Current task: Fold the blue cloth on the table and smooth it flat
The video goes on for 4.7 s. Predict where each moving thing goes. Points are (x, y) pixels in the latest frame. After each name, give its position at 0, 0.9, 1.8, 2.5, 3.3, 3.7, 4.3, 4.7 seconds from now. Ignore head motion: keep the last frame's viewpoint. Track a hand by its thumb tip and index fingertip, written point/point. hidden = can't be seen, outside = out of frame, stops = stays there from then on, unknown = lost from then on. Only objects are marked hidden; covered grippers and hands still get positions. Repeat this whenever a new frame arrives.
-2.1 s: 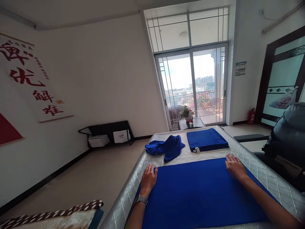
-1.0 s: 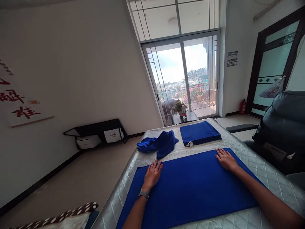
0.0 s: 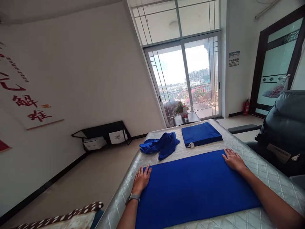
left hand: (149, 171)/(148, 166) (190, 172)/(187, 163) (153, 173)/(149, 168) (190, 174)/(186, 166) (140, 187)/(140, 178) (172, 169)/(170, 163) (166, 167)/(165, 161) (149, 169)/(145, 166)
right hand: (224, 156)/(225, 150) (189, 171)/(187, 162) (224, 159)/(225, 152) (189, 174)/(188, 165) (238, 163)/(234, 157) (192, 164)/(191, 159) (204, 159)/(203, 154) (224, 156)/(226, 149)

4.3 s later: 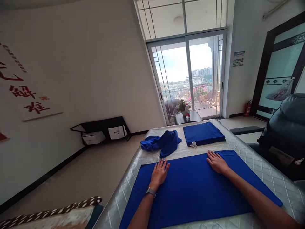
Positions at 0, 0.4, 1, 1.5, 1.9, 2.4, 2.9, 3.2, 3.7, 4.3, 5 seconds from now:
left hand: (168, 166)/(167, 160) (151, 167)/(147, 163) (157, 163)/(151, 160) (195, 177)/(192, 167) (184, 180)/(180, 170) (137, 201)/(138, 192) (200, 202)/(196, 184) (174, 205)/(169, 187) (141, 209)/(140, 196) (195, 181)/(190, 171) (146, 188)/(144, 180)
right hand: (207, 160)/(206, 154) (228, 157)/(229, 150) (225, 158)/(222, 149) (195, 181)/(190, 169) (203, 176)/(203, 166) (243, 175)/(238, 164) (192, 197)/(190, 182) (214, 192)/(213, 177) (252, 187)/(247, 176) (193, 179)/(194, 168) (238, 169)/(237, 161)

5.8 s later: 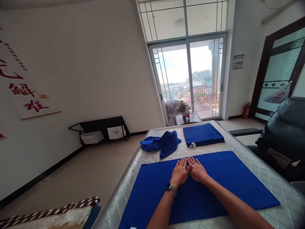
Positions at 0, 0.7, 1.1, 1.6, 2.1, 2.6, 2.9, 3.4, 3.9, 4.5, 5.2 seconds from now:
large flat blue cloth: (194, 184) (193, 184) (196, 185) (193, 183) (196, 180) (196, 177) (197, 182) (196, 183) (195, 182) stops
left hand: (191, 166)/(188, 159) (151, 169)/(150, 164) (146, 170)/(145, 164) (146, 170)/(146, 164) (181, 161)/(182, 159) (188, 161)/(188, 156) (188, 162)/(189, 156) (188, 163)/(189, 157) (188, 163)/(188, 156) (186, 163)/(186, 156) (169, 163)/(170, 157)
right hand: (188, 167)/(187, 159) (226, 158)/(226, 151) (227, 158)/(227, 151) (228, 157)/(227, 151) (194, 160)/(191, 154) (189, 163)/(186, 157) (189, 163)/(186, 156) (189, 163)/(187, 156) (189, 164)/(188, 157) (189, 163)/(189, 156) (208, 158)/(207, 152)

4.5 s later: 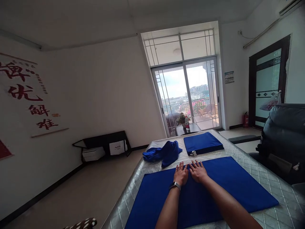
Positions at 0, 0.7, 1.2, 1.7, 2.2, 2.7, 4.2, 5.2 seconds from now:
left hand: (187, 171)/(187, 164) (171, 172)/(172, 166) (155, 176)/(155, 171) (146, 179)/(146, 173) (145, 179)/(145, 174) (146, 177)/(146, 171) (193, 181)/(192, 173) (163, 188)/(164, 179)
right hand: (190, 170)/(190, 164) (208, 165)/(207, 160) (223, 162)/(221, 157) (230, 161)/(228, 155) (230, 160)/(229, 155) (228, 158)/(226, 154) (194, 184)/(190, 173) (222, 174)/(219, 166)

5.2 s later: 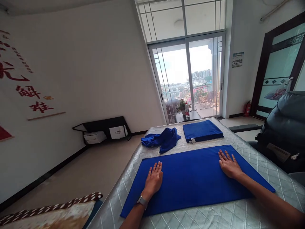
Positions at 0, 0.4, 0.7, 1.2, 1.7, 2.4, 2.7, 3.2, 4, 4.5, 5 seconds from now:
left hand: (160, 172)/(162, 164) (141, 177)/(141, 168) (139, 177)/(140, 168) (137, 178)/(138, 168) (138, 179)/(139, 168) (193, 181)/(193, 169) (194, 186)/(193, 173) (193, 188)/(192, 173) (174, 192)/(170, 177) (136, 201)/(133, 188) (135, 200)/(132, 188)
right hand: (221, 161)/(218, 154) (237, 159)/(234, 152) (238, 161)/(236, 155) (238, 161)/(236, 151) (240, 160)/(238, 152) (193, 183)/(187, 170) (195, 184)/(188, 172) (193, 186)/(187, 174) (209, 182)/(205, 170) (250, 180)/(247, 165) (249, 179)/(245, 165)

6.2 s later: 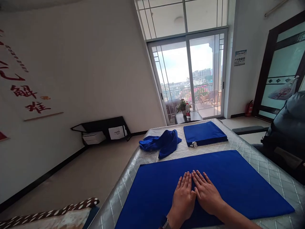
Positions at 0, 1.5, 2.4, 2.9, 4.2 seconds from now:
left hand: (193, 190)/(192, 175) (130, 204)/(129, 190) (190, 165)/(188, 157) (170, 167)/(169, 159) (144, 170)/(142, 164)
right hand: (194, 189)/(189, 176) (258, 182)/(253, 169) (190, 167)/(188, 158) (208, 160)/(206, 152) (233, 155)/(232, 149)

